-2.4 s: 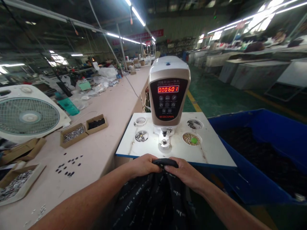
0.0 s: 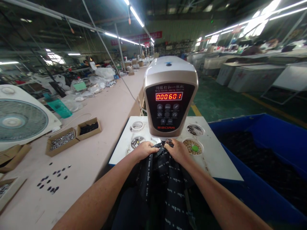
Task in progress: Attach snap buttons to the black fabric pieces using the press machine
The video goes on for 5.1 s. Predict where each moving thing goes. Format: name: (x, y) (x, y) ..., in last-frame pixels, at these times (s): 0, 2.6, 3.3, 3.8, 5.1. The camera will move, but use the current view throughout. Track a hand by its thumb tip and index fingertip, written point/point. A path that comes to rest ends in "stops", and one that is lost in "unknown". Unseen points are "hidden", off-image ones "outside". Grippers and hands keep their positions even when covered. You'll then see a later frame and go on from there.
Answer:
right hand: (166, 144)/(165, 143) outside outside outside outside

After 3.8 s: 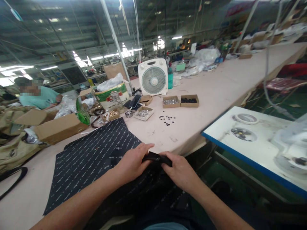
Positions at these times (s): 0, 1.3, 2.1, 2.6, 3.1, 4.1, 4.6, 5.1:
black printed fabric piece: (146, 185) (160, 192) (182, 174) (185, 171) (187, 169) (211, 216) (203, 213) (206, 213)
small black snap button: hidden hidden hidden (174, 122) (175, 123) (201, 229) (196, 226) (194, 221)
left hand: (149, 160)/(153, 147) (165, 180)/(169, 176) (174, 175)/(174, 173) unknown
right hand: (162, 164)/(156, 157) (176, 167)/(171, 162) (181, 163)/(178, 157) (176, 123)/(175, 123) (177, 123)/(176, 125) outside/(204, 223) outside/(197, 213) outside/(195, 215)

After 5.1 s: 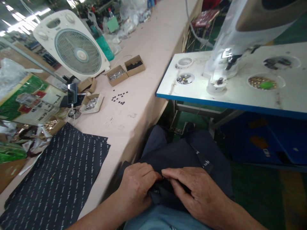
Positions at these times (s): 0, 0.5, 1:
black printed fabric piece: (170, 163) (171, 167) (162, 175)
left hand: (151, 185)/(161, 181) (159, 182)/(159, 181) (167, 186)/(163, 182)
right hand: (174, 181)/(161, 173) (168, 180)/(159, 165) (171, 179)/(162, 162)

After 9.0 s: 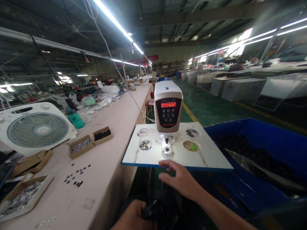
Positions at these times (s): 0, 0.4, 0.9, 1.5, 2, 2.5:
black printed fabric piece: hidden (164, 207) (166, 181) (167, 171) (166, 169) (166, 166)
right hand: (162, 175)/(160, 162) (171, 187)/(172, 190) (169, 151)/(169, 154) (168, 142)/(168, 146) stops

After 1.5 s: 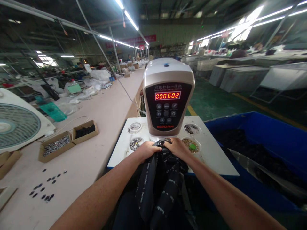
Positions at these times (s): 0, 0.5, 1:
black printed fabric piece: (161, 179) (160, 175) (160, 171)

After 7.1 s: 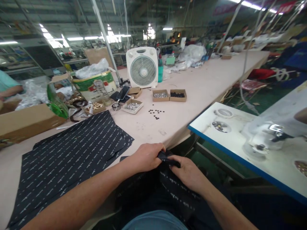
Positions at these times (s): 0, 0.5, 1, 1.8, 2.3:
black printed fabric piece: (161, 182) (163, 176) (165, 177) (176, 167) (180, 154)
left hand: (159, 157)/(163, 153) (156, 155)/(160, 157) (168, 161)/(170, 162) (176, 161)/(174, 160) (179, 164)/(174, 166)
right hand: (172, 165)/(164, 158) (177, 159)/(177, 160) (176, 158)/(173, 154) (178, 150)/(175, 141) (167, 113)/(166, 114)

